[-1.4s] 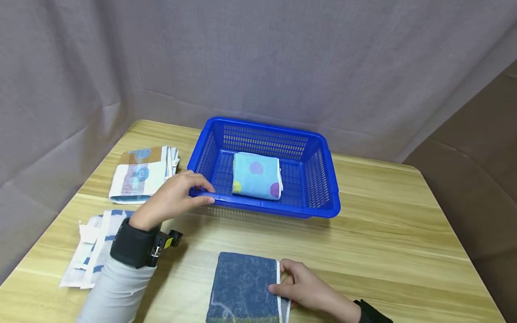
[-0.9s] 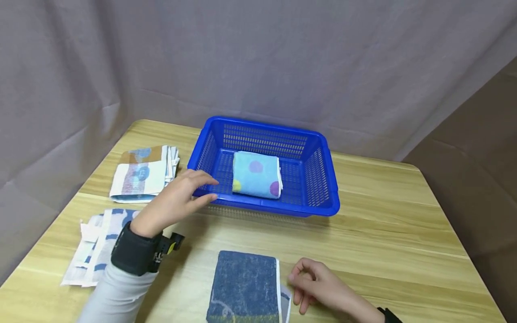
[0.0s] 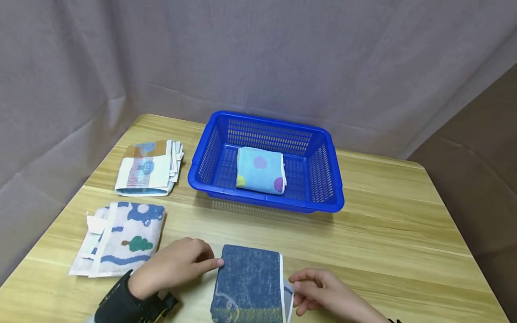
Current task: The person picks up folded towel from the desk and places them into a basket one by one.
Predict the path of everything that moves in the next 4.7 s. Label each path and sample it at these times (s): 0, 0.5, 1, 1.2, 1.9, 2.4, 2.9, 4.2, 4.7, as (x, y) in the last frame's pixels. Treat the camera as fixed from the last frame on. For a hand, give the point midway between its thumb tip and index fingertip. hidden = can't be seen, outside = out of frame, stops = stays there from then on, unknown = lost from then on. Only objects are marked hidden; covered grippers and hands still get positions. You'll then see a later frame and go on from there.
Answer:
dark blue folded towel: (250, 285) (249, 285) (251, 285) (251, 285) (256, 281) (260, 275) (262, 272) (266, 280) (269, 271)
left hand: (230, 264) (231, 276) (237, 275) (239, 274) (240, 264) (250, 250) (256, 246) (249, 248) (249, 237)
right hand: (299, 281) (291, 282) (288, 282) (286, 283) (285, 270) (291, 260) (291, 259) (300, 265) (305, 256)

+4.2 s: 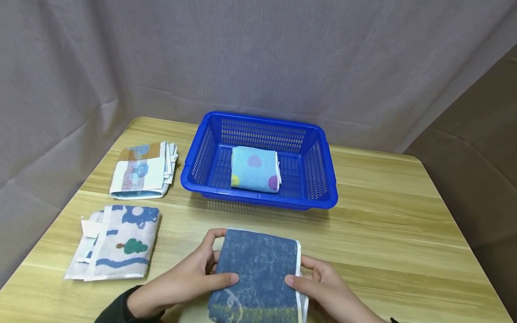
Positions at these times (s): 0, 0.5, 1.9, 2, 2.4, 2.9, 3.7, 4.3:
dark blue folded towel: (260, 278) (262, 269) (269, 227) (269, 225) (268, 210) (267, 202) (267, 176) hidden
left hand: (242, 247) (241, 236) (249, 195) (249, 193) (249, 182) (250, 175) (248, 154) unknown
right hand: (294, 262) (298, 253) (304, 212) (304, 211) (302, 199) (299, 191) (295, 169) unknown

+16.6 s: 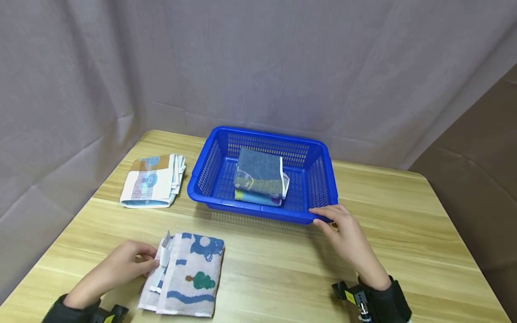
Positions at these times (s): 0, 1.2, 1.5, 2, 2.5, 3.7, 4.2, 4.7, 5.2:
white towel with tree and bear pattern: (186, 275) (250, 292) (251, 292) (251, 291) (251, 291) (254, 294) stops
left hand: (170, 261) (229, 283) (231, 281) (225, 266) (232, 280) (234, 286) (243, 282) stops
right hand: (320, 214) (320, 213) (320, 214) (348, 218) (313, 282) (285, 296) (283, 288) stops

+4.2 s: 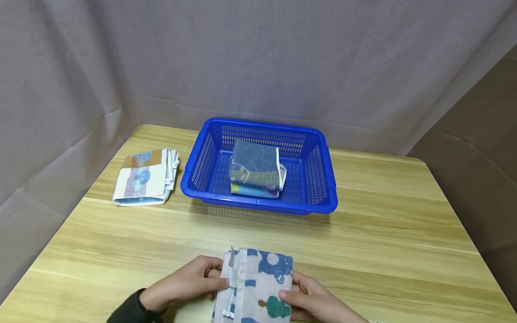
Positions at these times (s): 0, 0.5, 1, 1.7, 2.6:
white towel with tree and bear pattern: (254, 288) (254, 286) (256, 286) (261, 276) hidden
left hand: (241, 278) (243, 277) (242, 278) (242, 260) unknown
right hand: (282, 282) (279, 284) (279, 284) (289, 265) unknown

